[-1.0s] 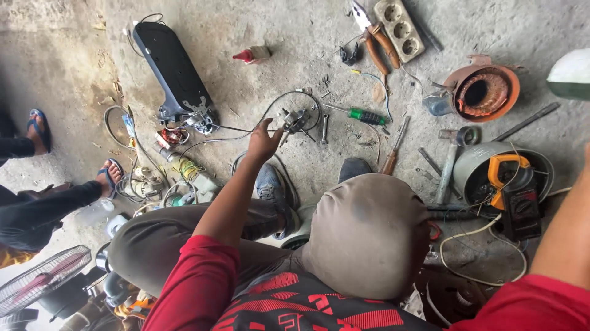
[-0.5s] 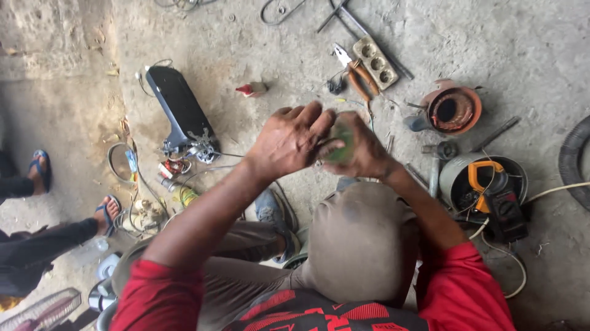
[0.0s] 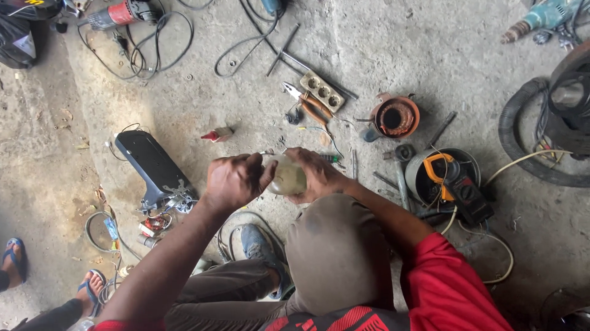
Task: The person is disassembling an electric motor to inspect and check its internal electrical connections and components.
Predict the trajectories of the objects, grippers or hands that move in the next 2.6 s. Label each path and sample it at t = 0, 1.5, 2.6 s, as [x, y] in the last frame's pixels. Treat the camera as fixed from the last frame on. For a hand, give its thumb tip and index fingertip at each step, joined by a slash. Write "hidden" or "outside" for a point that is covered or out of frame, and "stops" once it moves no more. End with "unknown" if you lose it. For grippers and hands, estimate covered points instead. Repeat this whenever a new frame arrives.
small metal electric motor with shaft: [267, 178] [267, 178] [219, 225]
left hand: [275, 169]/[253, 175] [238, 192]/[232, 194] [210, 239]/[223, 199]
right hand: [289, 198]/[284, 156] [289, 195]/[289, 154] [307, 201]/[269, 155]

